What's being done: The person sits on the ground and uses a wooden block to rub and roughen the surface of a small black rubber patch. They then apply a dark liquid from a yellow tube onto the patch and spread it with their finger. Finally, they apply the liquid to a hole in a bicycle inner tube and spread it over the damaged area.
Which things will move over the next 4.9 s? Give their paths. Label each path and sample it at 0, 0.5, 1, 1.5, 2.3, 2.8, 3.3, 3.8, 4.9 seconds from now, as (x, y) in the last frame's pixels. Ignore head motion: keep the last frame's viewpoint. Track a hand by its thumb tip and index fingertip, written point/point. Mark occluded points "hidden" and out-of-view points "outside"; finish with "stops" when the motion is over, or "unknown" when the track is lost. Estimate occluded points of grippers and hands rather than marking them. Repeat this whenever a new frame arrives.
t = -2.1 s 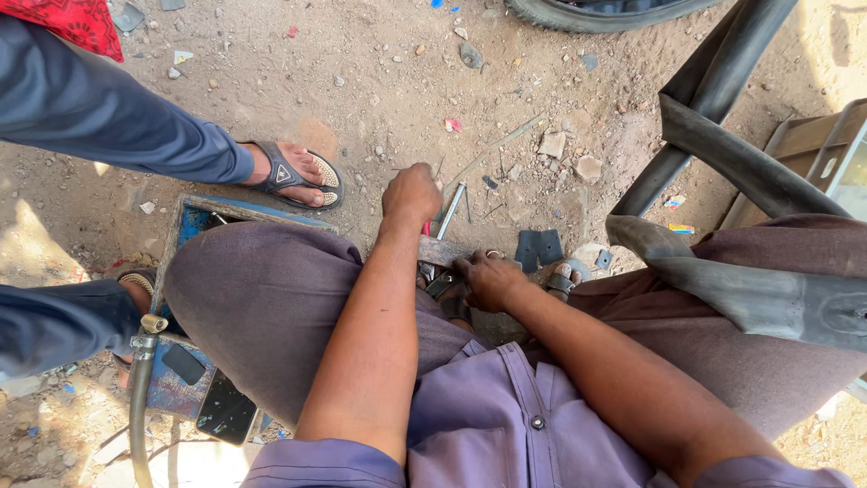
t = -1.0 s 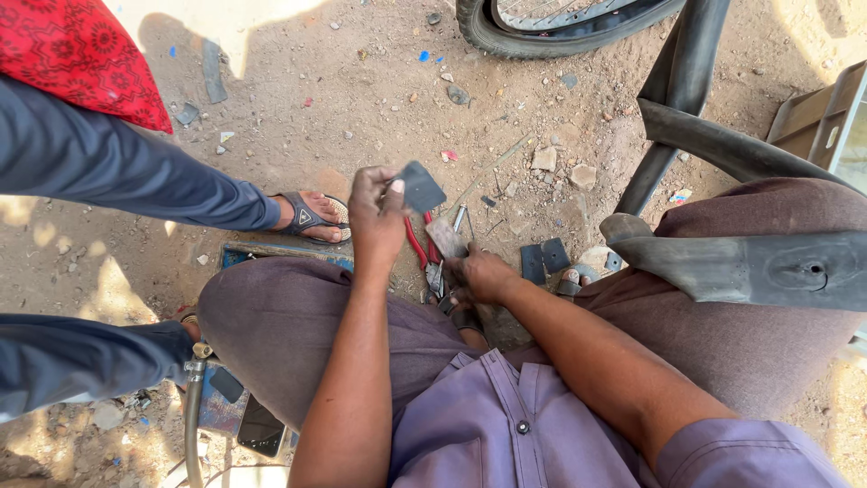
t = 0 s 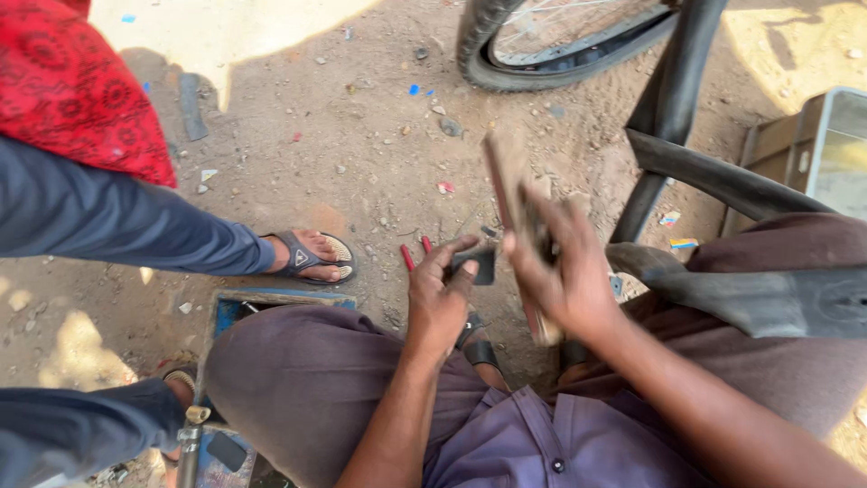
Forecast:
small black rubber patch: (474, 264) (490, 270) (506, 275) (444, 231) (430, 216) (492, 259) (478, 264) (435, 211) (461, 254)
wooden sanding block: (523, 237) (506, 295) (542, 189) (506, 250) (483, 295) (520, 197) (533, 186) (486, 293) (505, 277)
left hand: (473, 267)/(476, 243) (479, 267)/(491, 265) (505, 289)/(509, 286) (450, 245)/(460, 240) (445, 242)/(457, 232) (498, 279)/(501, 281) (468, 271)/(481, 239) (448, 241)/(460, 229) (473, 269)/(471, 249)
right hand: (516, 250)/(540, 194) (504, 292)/(517, 233) (526, 180)/(560, 147) (500, 257)/(516, 204) (480, 290)/(494, 231) (509, 191)/(535, 157) (517, 178)/(551, 138) (488, 283)/(504, 224) (489, 278)/(469, 255)

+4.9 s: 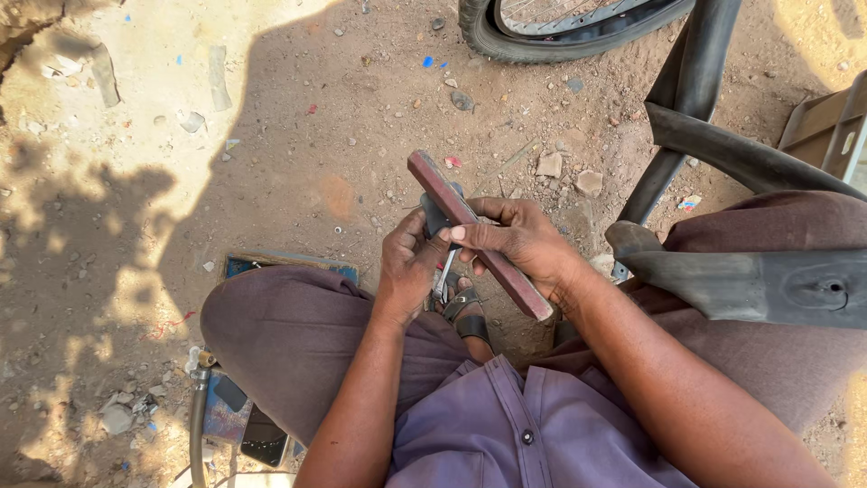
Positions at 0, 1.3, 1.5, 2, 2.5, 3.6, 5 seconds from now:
small black rubber patch: (439, 211) (427, 185) (404, 186) (422, 204) (473, 203) (473, 213) (484, 212)
wooden sanding block: (480, 236) (475, 209) (454, 212) (463, 247) (525, 104) (537, 121) (515, 157)
left hand: (451, 227)/(453, 209) (199, 301)/(184, 286) (401, 227)/(384, 185) (440, 208)/(446, 190) (468, 213)/(462, 196) (470, 222)/(462, 199) (475, 219)/(479, 188)
right hand: (458, 234)/(448, 214) (462, 212)/(452, 196) (447, 217)/(438, 201) (435, 233)/(459, 166) (508, 67)/(561, 29) (525, 78)/(581, 45) (501, 123)/(554, 70)

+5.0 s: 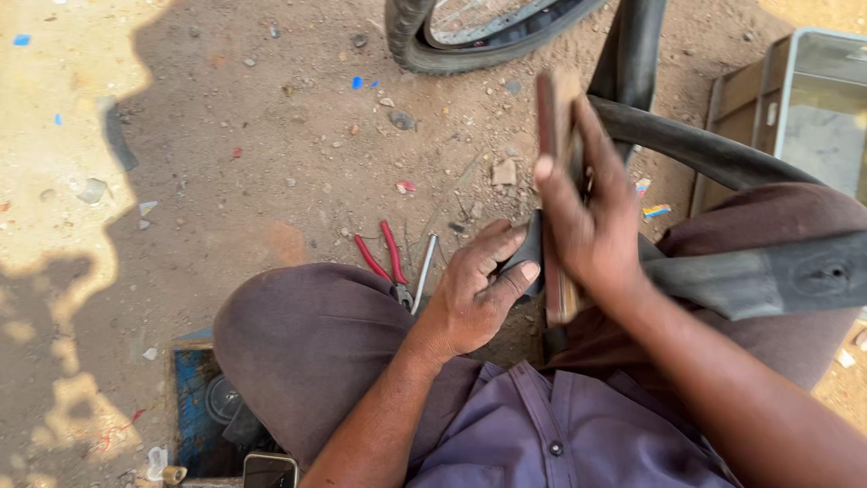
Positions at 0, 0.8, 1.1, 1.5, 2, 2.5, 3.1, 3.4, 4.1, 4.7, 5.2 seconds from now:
small black rubber patch: (526, 252) (528, 259) (520, 244) (541, 250) (515, 241) (467, 201) (510, 253) (517, 240) (490, 235) (457, 202) (461, 206)
wooden sanding block: (559, 197) (588, 139) (552, 210) (574, 171) (611, 132) (531, 267) (595, 122) (559, 152) (529, 223) (544, 183) (515, 261)
left hand: (518, 261)/(515, 228) (524, 269)/(520, 250) (519, 256)/(529, 234) (528, 261)/(538, 233) (512, 253)/(517, 211) (486, 233)/(493, 212) (506, 254)/(509, 222) (511, 256)/(505, 232) (498, 233)/(490, 214) (465, 216)/(472, 207) (485, 228)/(494, 208)
right hand: (543, 166)/(587, 106) (572, 112)/(623, 60) (539, 182)/(571, 114) (564, 142)/(605, 80) (623, 76)/(674, 46) (556, 157)/(600, 101) (600, 87)/(651, 58) (544, 120)/(595, 71) (504, 212)/(545, 139) (527, 157)/(576, 102) (492, 245)/(520, 171)

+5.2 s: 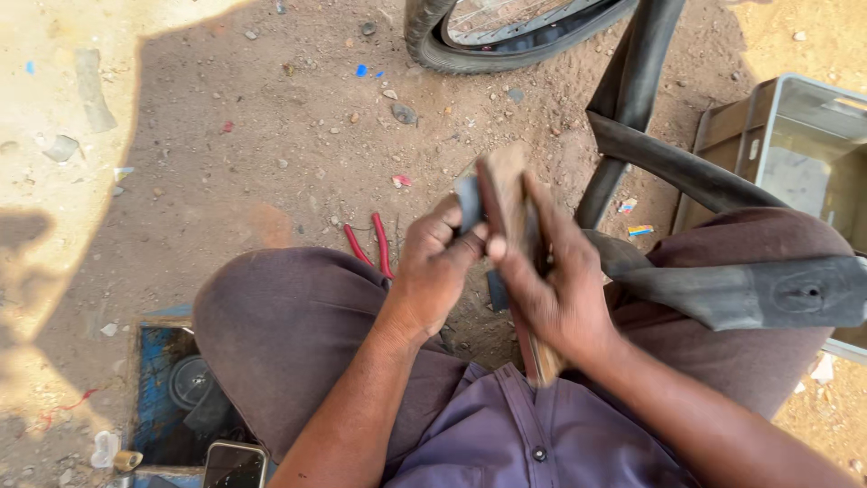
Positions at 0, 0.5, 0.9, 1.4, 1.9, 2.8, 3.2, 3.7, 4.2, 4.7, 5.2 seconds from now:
small black rubber patch: (469, 206) (511, 262) (512, 266) (475, 208) (496, 220) (508, 232) (504, 226) (480, 207) (498, 244) (511, 239) (472, 191)
wooden sanding block: (520, 266) (579, 138) (602, 129) (561, 219) (534, 246) (598, 129) (595, 127) (538, 253) (535, 222) (590, 143) (547, 227)
left hand: (491, 230)/(501, 212) (506, 271)/(510, 256) (510, 271)/(524, 241) (488, 227)/(500, 198) (513, 242)/(518, 226) (504, 244)/(499, 239) (502, 241)/(491, 236) (489, 228)/(499, 189) (500, 243)/(498, 223) (506, 248)/(501, 239) (476, 212)/(475, 196)
right hand: (499, 248)/(534, 177) (574, 114)/(610, 80) (607, 90)/(643, 66) (549, 206)/(593, 145) (574, 146)/(610, 105) (595, 94)/(649, 63) (610, 80)/(673, 57) (530, 216)/(579, 148) (520, 202)/(562, 142) (585, 105)/(638, 75) (536, 219)/(577, 150)

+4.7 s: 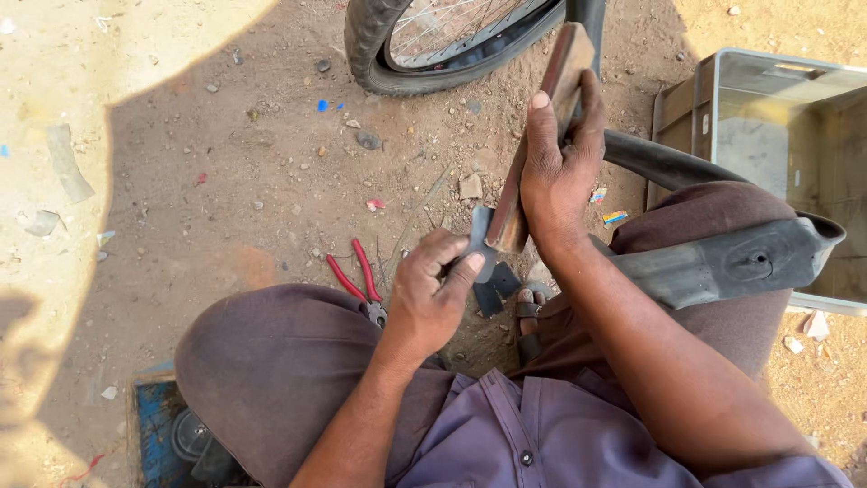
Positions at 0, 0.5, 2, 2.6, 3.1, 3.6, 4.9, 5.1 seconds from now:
small black rubber patch: (480, 241) (436, 199) (465, 231) (478, 256) (494, 271) (459, 214) (486, 232) (481, 258)
wooden sanding block: (539, 138) (507, 226) (527, 164) (507, 234) (537, 140) (586, 175) (551, 155) (521, 237)
left hand: (476, 250)/(470, 242) (442, 219)/(440, 203) (452, 244)/(452, 213) (480, 258)/(483, 229) (484, 270)/(482, 257) (453, 231)/(452, 212) (473, 246)/(473, 216) (489, 257)/(497, 226)
right hand: (525, 103)/(577, 66) (493, 220)/(527, 147) (512, 146)/(553, 91) (490, 198)/(518, 137) (526, 110)/(573, 69) (604, 158)/(562, 101) (536, 130)/(595, 71) (503, 224)/(538, 146)

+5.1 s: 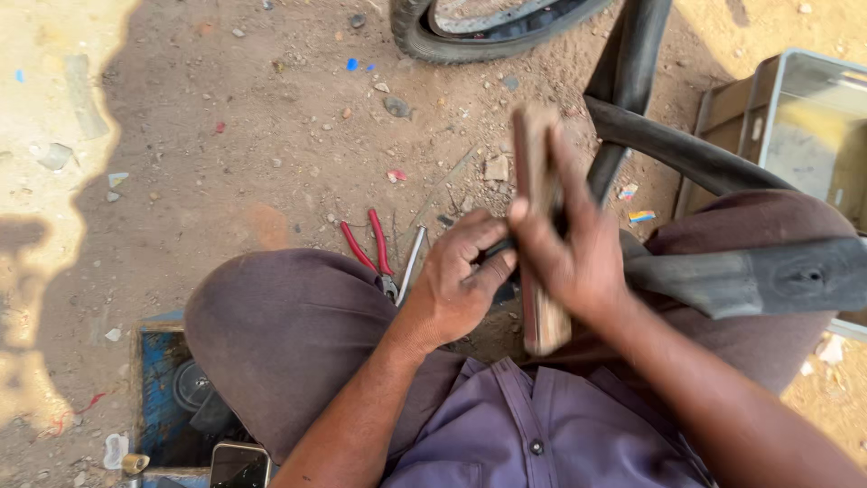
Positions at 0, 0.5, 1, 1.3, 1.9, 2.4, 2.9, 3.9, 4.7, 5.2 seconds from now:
small black rubber patch: (497, 249) (466, 210) (458, 207) (486, 247) (478, 249) (480, 249) (454, 205) (494, 258) (504, 259) (476, 212)
wooden sanding block: (540, 230) (528, 257) (526, 259) (581, 130) (524, 228) (559, 125) (526, 227) (571, 124) (594, 125) (546, 240)
left hand: (506, 249)/(516, 218) (465, 214)/(463, 194) (465, 219)/(466, 195) (484, 244)/(488, 212) (486, 247)/(495, 220) (479, 244)/(480, 220) (457, 211)/(458, 175) (491, 258)/(498, 219) (500, 258)/(510, 211) (481, 221)/(483, 178)
right hand: (524, 216)/(566, 137) (499, 239)/(543, 150) (505, 253)/(545, 166) (557, 125)/(621, 60) (502, 196)/(542, 124) (541, 102)/(591, 54) (512, 218)/(554, 133) (562, 97)/(622, 43) (581, 93)/(639, 38) (531, 230)/(582, 141)

